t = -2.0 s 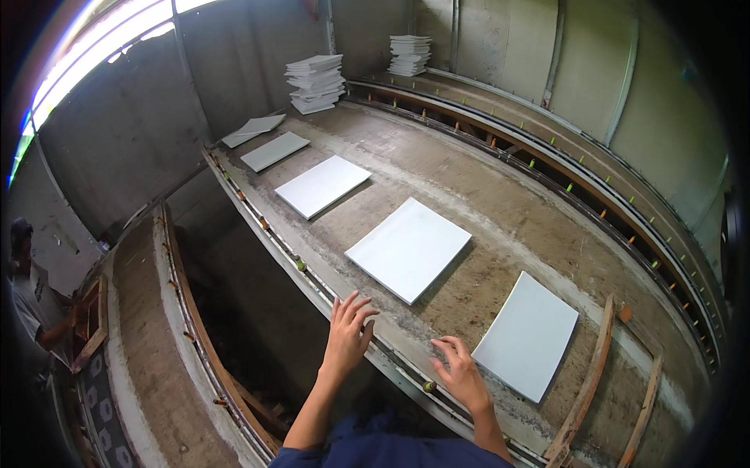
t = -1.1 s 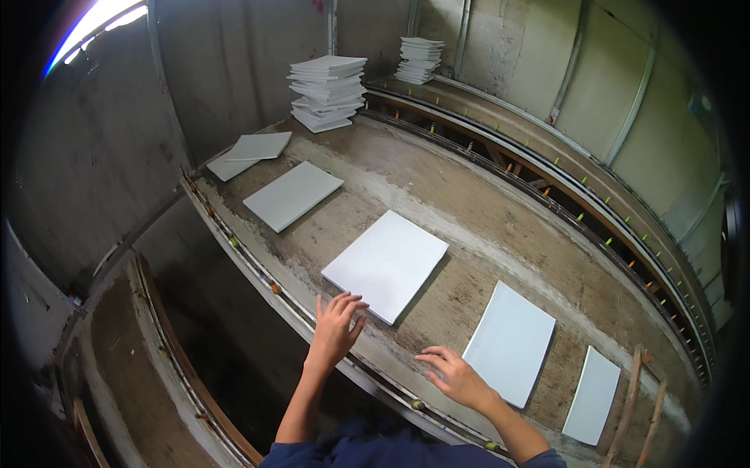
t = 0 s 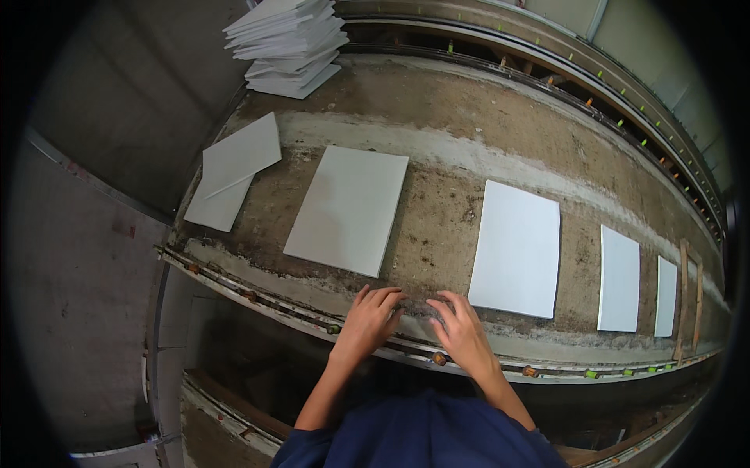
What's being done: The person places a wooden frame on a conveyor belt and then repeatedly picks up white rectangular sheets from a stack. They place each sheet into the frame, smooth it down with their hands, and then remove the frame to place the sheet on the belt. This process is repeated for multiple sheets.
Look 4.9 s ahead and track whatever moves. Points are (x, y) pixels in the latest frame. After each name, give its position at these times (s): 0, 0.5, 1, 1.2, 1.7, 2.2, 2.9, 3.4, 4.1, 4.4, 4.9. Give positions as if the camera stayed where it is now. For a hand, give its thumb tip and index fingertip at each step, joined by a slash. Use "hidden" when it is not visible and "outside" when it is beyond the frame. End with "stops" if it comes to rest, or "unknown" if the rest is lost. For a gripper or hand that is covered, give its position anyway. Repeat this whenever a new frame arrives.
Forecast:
white rectangular sheet: (240, 154) (240, 154) (240, 154) (240, 154) (231, 154) (361, 225) (566, 345) (599, 311) (665, 380) (674, 369) (693, 335)
left hand: (399, 312)/(403, 296) (334, 281)/(342, 264) (208, 221)/(206, 202) (211, 211)/(204, 193) (200, 190)/(210, 186) (280, 225)/(296, 212) (494, 333)/(501, 308) (537, 301)/(524, 266) (647, 362)/(648, 349) (658, 355)/(663, 341) (669, 344)/(678, 323)
right hand: (435, 322)/(435, 303) (384, 294)/(385, 273) (283, 194)/(291, 182) (288, 166)/(304, 153) (283, 151)/(303, 140) (441, 319)/(462, 306) (560, 385)/(570, 377) (602, 347)/(609, 338) (660, 393)/(659, 386) (668, 383)/(666, 377) (688, 347)/(687, 342)

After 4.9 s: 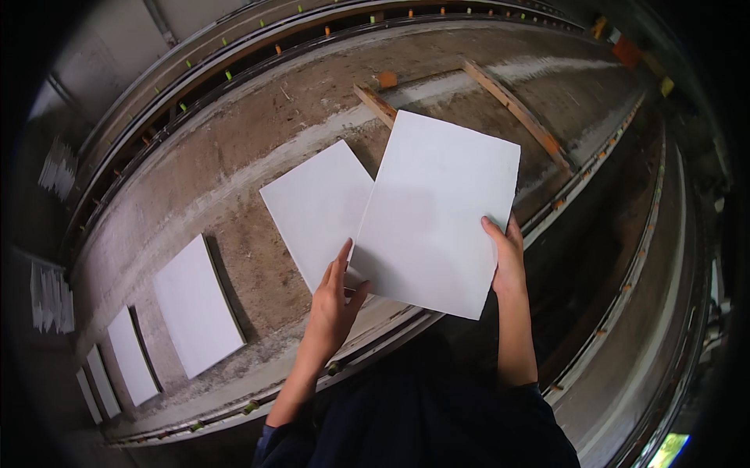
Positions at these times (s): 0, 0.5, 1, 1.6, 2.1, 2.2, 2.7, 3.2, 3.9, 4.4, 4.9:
white rectangular sheet: (436, 213) (468, 138) (473, 142) (467, 149) (468, 148) (468, 149) (466, 152) (471, 145) stops
left hand: (369, 289)/(350, 244) (449, 212)/(430, 177) (443, 174)/(433, 160) (443, 170)/(436, 168) (446, 172)/(440, 172) (445, 173)/(440, 173) (443, 174)/(438, 174) (471, 180)/(442, 163) (439, 130)/(410, 113) (452, 137)/(410, 120) (510, 191)/(468, 166)
right hand: (484, 220)/(488, 202) (499, 119)/(500, 105) (490, 121)/(484, 108) (483, 127)/(477, 114) (484, 126)/(479, 111) (482, 129)/(481, 111) (476, 133)/(478, 115) (475, 153)/(473, 131) (437, 114)/(428, 98) (466, 123)/(469, 105) (496, 174)/(489, 145)

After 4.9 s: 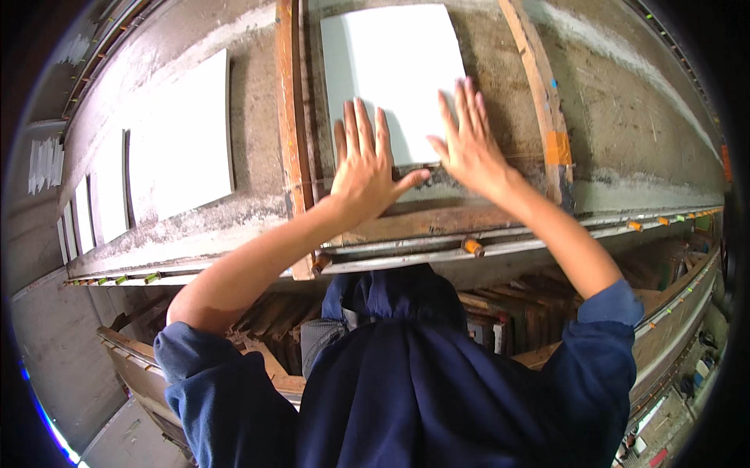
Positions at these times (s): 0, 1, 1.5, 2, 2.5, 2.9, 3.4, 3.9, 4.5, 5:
wooden frame: (416, 94) (416, 94) (416, 94) (422, 86) (547, 38) (563, 79) (564, 80) (577, 108) (583, 112) (586, 78)
left hand: (427, 174)/(373, 109) (396, 33)/(344, 9) (418, 125)/(387, 71) (305, 113)/(281, 60) (462, 16)/outside (499, 64)/(506, 19) (494, 77)/(474, 33) (501, 109)/(489, 64) (507, 103)/(497, 53) (507, 73)/(499, 21)
right hand: (428, 137)/(440, 91) (408, 31)/(423, 4) (417, 89)/(412, 56) (526, 104)/(551, 79) (615, 83)/(632, 69) (615, 107)/(626, 92) (619, 121)/(632, 102) (628, 139)/(640, 117) (631, 135)/(642, 116) (636, 121)/(648, 102)

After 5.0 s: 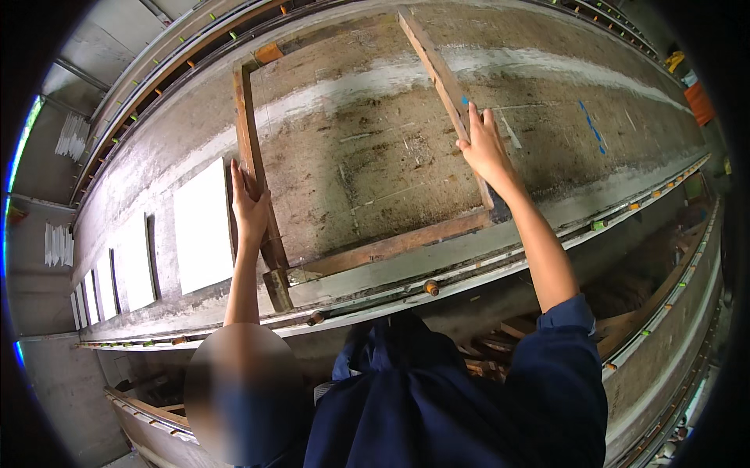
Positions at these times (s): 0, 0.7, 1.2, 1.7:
wooden frame: (357, 143) (379, 173) stops
left hand: (266, 193)/(234, 162) (289, 207)/(268, 172) (288, 217)/(282, 189) (290, 216)/(281, 190)
right hand: (463, 143)/(475, 106) (480, 168)/(492, 132) stops

